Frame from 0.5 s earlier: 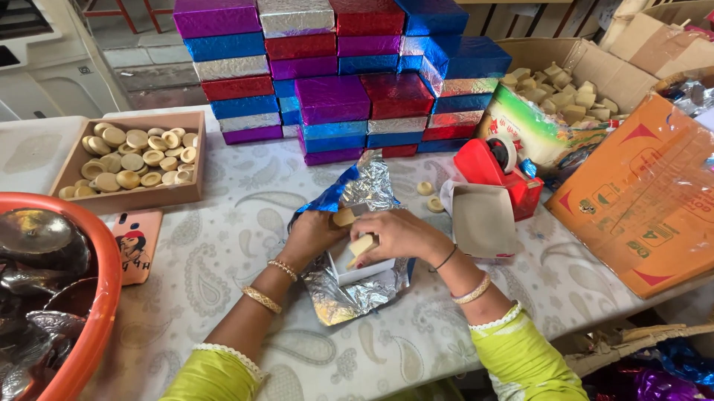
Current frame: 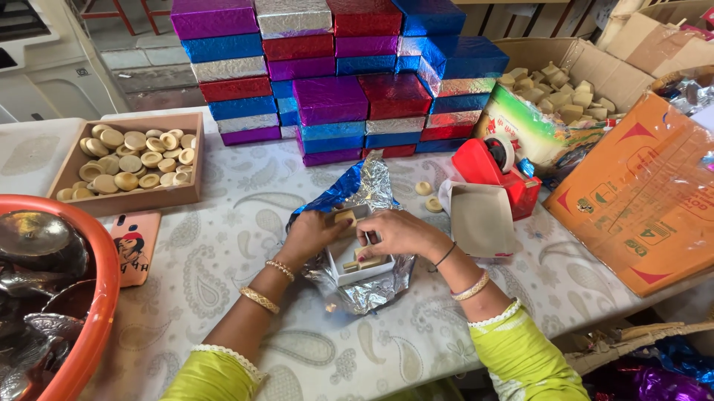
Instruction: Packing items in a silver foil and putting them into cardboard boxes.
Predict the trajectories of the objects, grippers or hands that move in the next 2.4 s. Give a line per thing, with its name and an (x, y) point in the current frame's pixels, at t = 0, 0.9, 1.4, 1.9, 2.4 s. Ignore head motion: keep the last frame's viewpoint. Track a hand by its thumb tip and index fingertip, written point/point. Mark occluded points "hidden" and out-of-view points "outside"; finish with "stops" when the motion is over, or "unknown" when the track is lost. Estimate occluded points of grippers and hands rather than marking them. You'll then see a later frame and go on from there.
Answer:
small round wooden disc: (434, 204) (385, 222) (362, 231) (354, 241) (354, 241)
left hand: (350, 225)/(338, 209) (331, 204)/(325, 190) (335, 208)/(325, 223) (334, 207)/(335, 201) (334, 207)/(335, 203)
right hand: (361, 262)/(369, 241) (412, 180)/(420, 165) (356, 246)/(357, 227) (416, 188)/(416, 175) (412, 192)/(419, 174)

